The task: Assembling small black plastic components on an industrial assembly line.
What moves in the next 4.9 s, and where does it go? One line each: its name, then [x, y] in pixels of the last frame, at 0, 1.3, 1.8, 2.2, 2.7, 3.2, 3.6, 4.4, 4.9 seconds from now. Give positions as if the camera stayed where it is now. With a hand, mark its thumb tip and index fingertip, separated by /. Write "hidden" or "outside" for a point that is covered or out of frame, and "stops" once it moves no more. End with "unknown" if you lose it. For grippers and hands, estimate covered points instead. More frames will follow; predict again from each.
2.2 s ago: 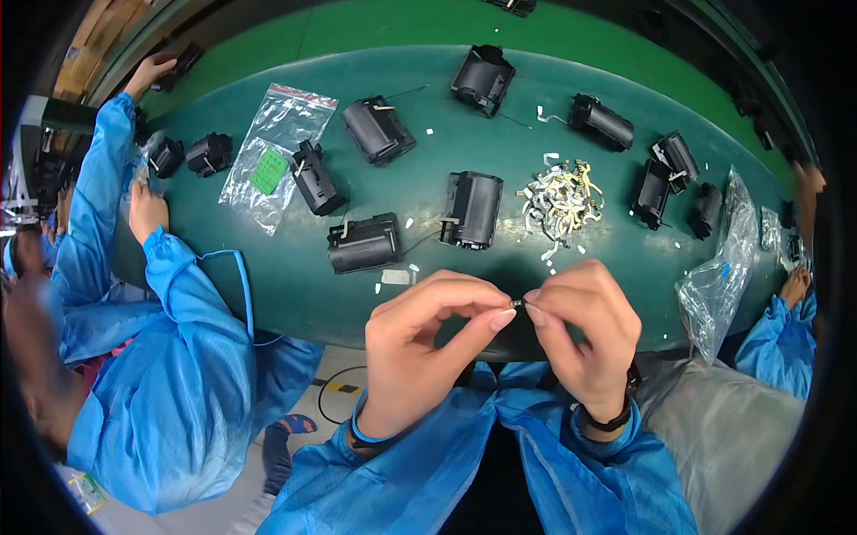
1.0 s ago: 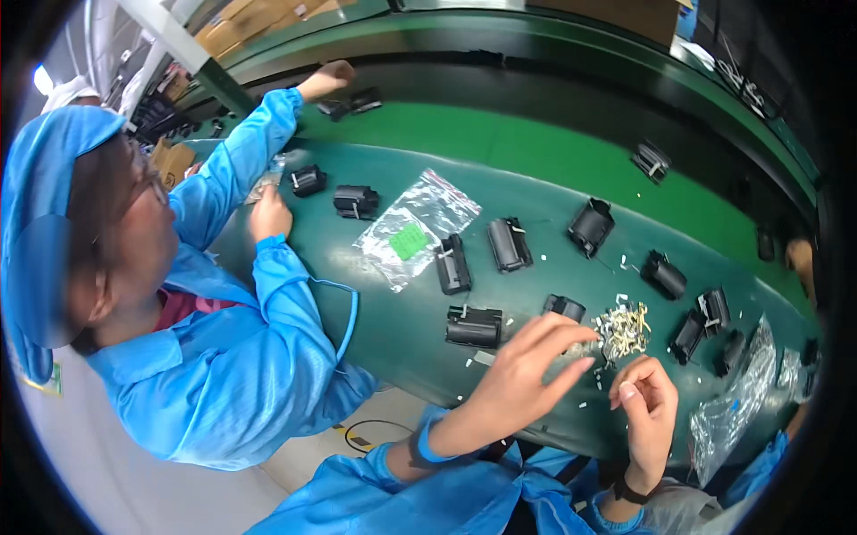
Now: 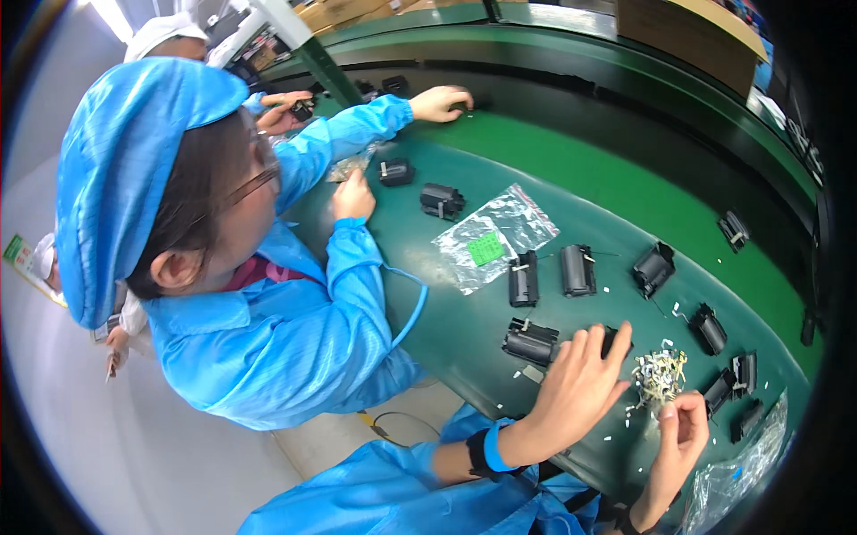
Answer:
black plastic housing: [609, 342] [606, 358] [608, 361] [613, 365] [608, 359] [604, 358] [600, 357] [598, 381] [610, 397]
thin flex ribbon cable: hidden [631, 448] [630, 424] [620, 417] [618, 406] [610, 398] [611, 394] [620, 398] [624, 404]
left hand: [620, 380]/[623, 322] [571, 347]/[589, 320] [566, 350]/[591, 323] [574, 364]/[607, 332] [575, 354]/[601, 325] [578, 356]/[598, 321] [578, 346]/[585, 308] [593, 382]/[592, 362] [585, 377]/[599, 359]
right hand: [669, 406]/[670, 412] [637, 456]/[652, 449] [638, 439]/[649, 433] [628, 433]/[637, 428] [619, 415]/[628, 413] [607, 407]/[617, 407] [589, 406]/[623, 384] [613, 410]/[626, 392] [623, 409]/[633, 402]

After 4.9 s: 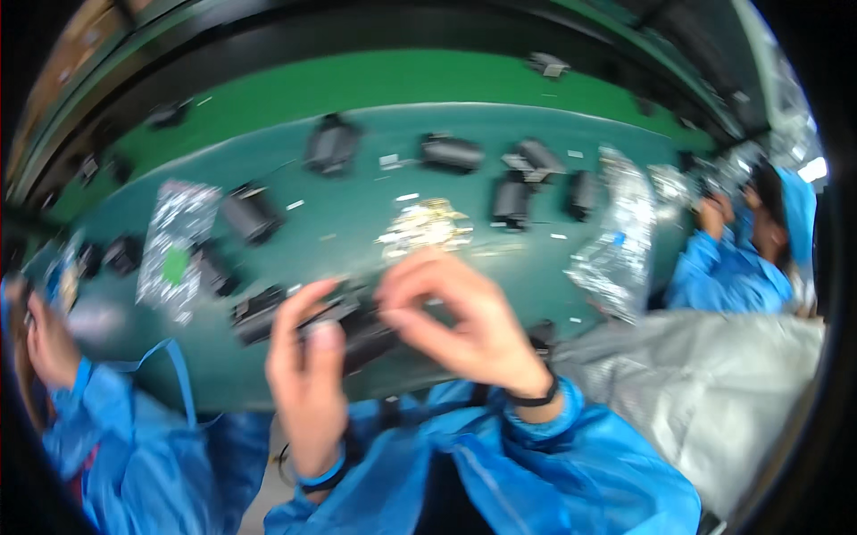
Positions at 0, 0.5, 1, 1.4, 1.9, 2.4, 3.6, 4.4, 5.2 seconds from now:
black plastic housing: [351, 330] [307, 338] [385, 346] [392, 354] [404, 349] [403, 367] [394, 381] [384, 385] [374, 378]
thin flex ribbon cable: [385, 315] [394, 317] [404, 320] [406, 329] [418, 333] [427, 345] [424, 366] [429, 372] [427, 361]
left hand: [323, 323]/[326, 291] [319, 321]/[314, 293] [391, 357]/[362, 279] [383, 351]/[394, 289] [379, 344]/[396, 292] [434, 375]/[411, 328] [430, 390]/[407, 347] [422, 394]/[401, 351] [402, 368]/[388, 340]
right hand: [393, 319]/[394, 305] [355, 329]/[353, 318] [415, 324]/[406, 306] [421, 334]/[410, 306] [428, 318]/[417, 302] [426, 322]/[412, 314] [425, 350]/[419, 353] [413, 362]/[409, 364] [412, 347]/[413, 354]

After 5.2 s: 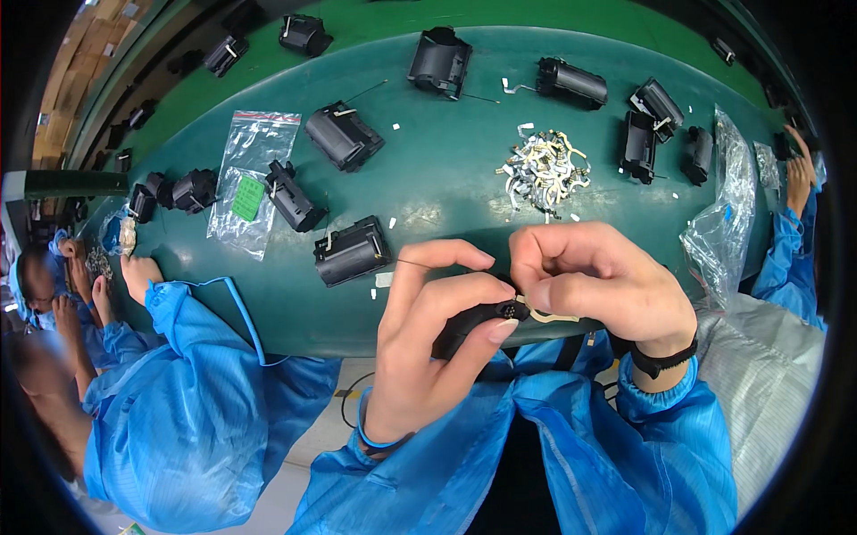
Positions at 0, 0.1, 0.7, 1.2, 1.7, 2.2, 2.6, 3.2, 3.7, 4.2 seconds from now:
black plastic housing: [475, 328] [474, 327] [473, 329] [483, 323] [494, 304] [501, 332] [498, 337] [505, 310] [497, 310] [497, 307]
thin flex ribbon cable: [542, 316] [537, 315] [521, 310] [530, 290] [533, 292] [520, 306] [532, 309] [534, 325] [535, 306] [521, 378]
left hand: [508, 319]/[502, 284] [506, 319]/[501, 287] [474, 314]/[476, 278] [480, 313]/[475, 267] [462, 308]/[453, 294] [465, 316]/[457, 303] [470, 323]/[467, 307] [474, 314]/[476, 295] [473, 304]/[471, 280] [503, 357]/[472, 330]
right hand: [530, 295]/[527, 304] [528, 301]/[531, 309] [504, 328]/[518, 290] [508, 301]/[528, 271] [520, 296]/[536, 271] [526, 311]/[535, 283] [521, 315]/[538, 290] [526, 319]/[547, 293] [521, 309]/[542, 284] [520, 337]/[528, 337]

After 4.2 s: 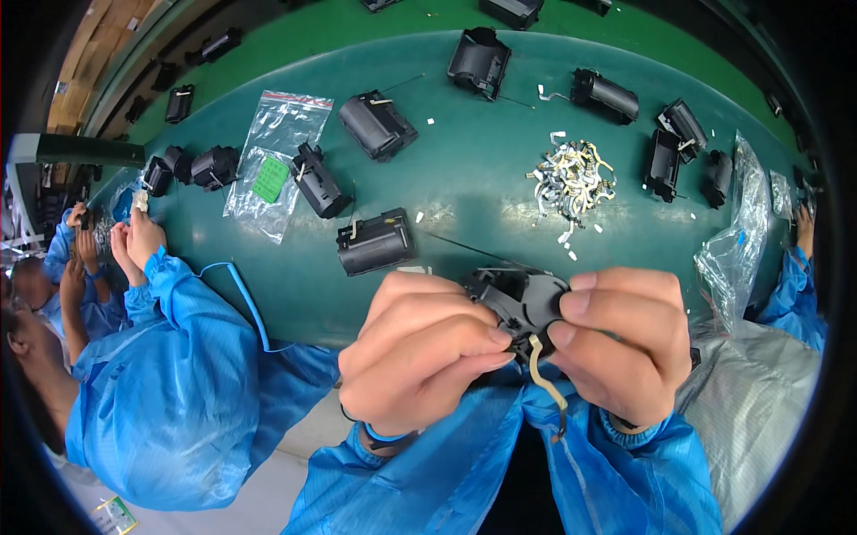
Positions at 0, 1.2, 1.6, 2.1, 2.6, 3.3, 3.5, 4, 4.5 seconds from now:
black plastic housing: [520, 305] [513, 292] [519, 288] [517, 285] [516, 265] [435, 9] stops
thin flex ribbon cable: [541, 374] [532, 318] [535, 321] [533, 322] [553, 307] hidden hidden hidden hidden
black plastic housing: hidden hidden hidden hidden hidden hidden hidden outside [478, 224]
left hand: [523, 353]/[498, 323] [506, 341]/[479, 314] [509, 336]/[480, 305] [505, 322]/[487, 298] [501, 299]/[492, 277] [525, 375]/[527, 340] [486, 356]/[481, 321] [418, 327]/[415, 306] [381, 291]/[383, 268]
right hand: [541, 336]/[553, 332] [555, 330]/[573, 301] [555, 342]/[568, 313] [543, 351]/[549, 330] [528, 293]/[538, 242] outside [401, 1]/outside outside [533, 227]/[501, 191]

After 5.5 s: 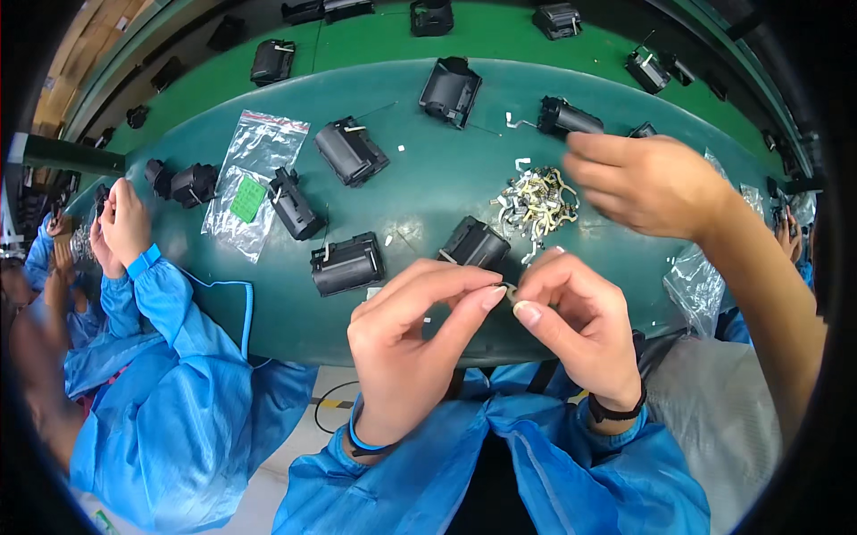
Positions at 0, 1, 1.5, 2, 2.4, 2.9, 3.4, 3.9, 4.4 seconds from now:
black plastic housing: [475, 246] [475, 246] [475, 246] [475, 246] [475, 246] [475, 246] [475, 246] [475, 246] [461, 267]
thin flex ribbon cable: [510, 292] [499, 283] [496, 277] [574, 262] [532, 304] [517, 313] [503, 313] [542, 276] [576, 242]
left hand: [478, 296]/[481, 271] [475, 300]/[476, 284] [473, 293]/[471, 276] [515, 310]/[528, 291] [515, 318]/[519, 295] [500, 325]/[502, 307] [484, 321]/[482, 285] [482, 288]/[444, 215] [461, 288]/[458, 243]
right hand: [513, 315]/[515, 296] [498, 298]/[499, 282] [503, 294]/[506, 280] [577, 274]/[579, 270] [536, 300]/[528, 301] [521, 320]/[526, 310] [511, 309]/[521, 285] [547, 277]/[555, 272] [585, 251]/[588, 253]

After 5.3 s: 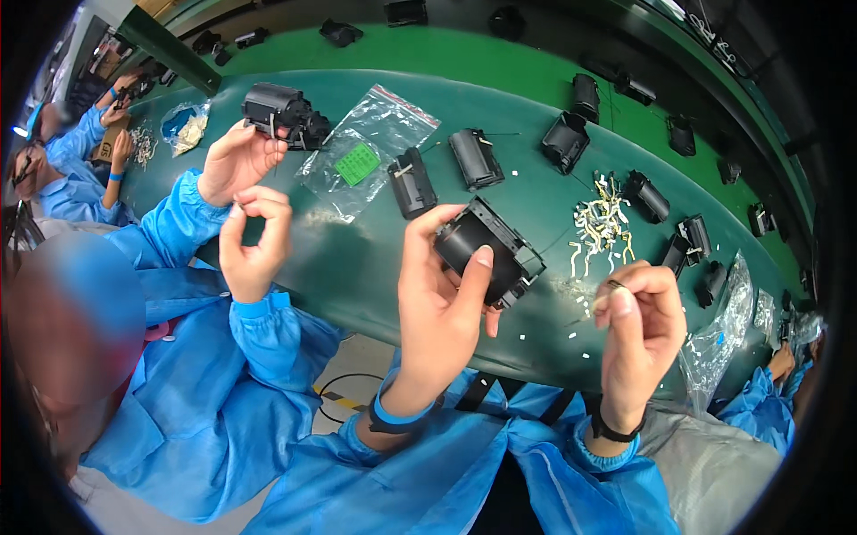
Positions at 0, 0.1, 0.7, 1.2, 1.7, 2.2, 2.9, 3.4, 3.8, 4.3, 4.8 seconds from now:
black plastic housing: [489, 251] [483, 251] [463, 249] [422, 361] [453, 343] [460, 340] [440, 242] [472, 255] [471, 257] [477, 268] [478, 265]
thin flex ribbon cable: [605, 289] [593, 284] [559, 265] [527, 286] [530, 271] [534, 263] [616, 230] [578, 259] [537, 265] [532, 264] [537, 291]
left hand: [490, 252]/[460, 206] [488, 252]/[454, 207] [464, 247]/[427, 211] [381, 334]/[453, 348] [441, 308]/[469, 322] [448, 307]/[482, 318] [444, 259]/[407, 208] [482, 277]/[418, 221] [480, 279]/[412, 232] [477, 274]/[434, 238] [472, 262]/[438, 245]
right hand: [612, 296]/[621, 287] [597, 292]/[606, 279] [558, 273]/[574, 260] [533, 313]/[526, 305] [537, 296]/[532, 289] [540, 293]/[536, 284] [619, 239]/[623, 238] [577, 271]/[593, 257] [538, 274]/[558, 267] [540, 273]/[550, 266] [539, 301]/[553, 293]

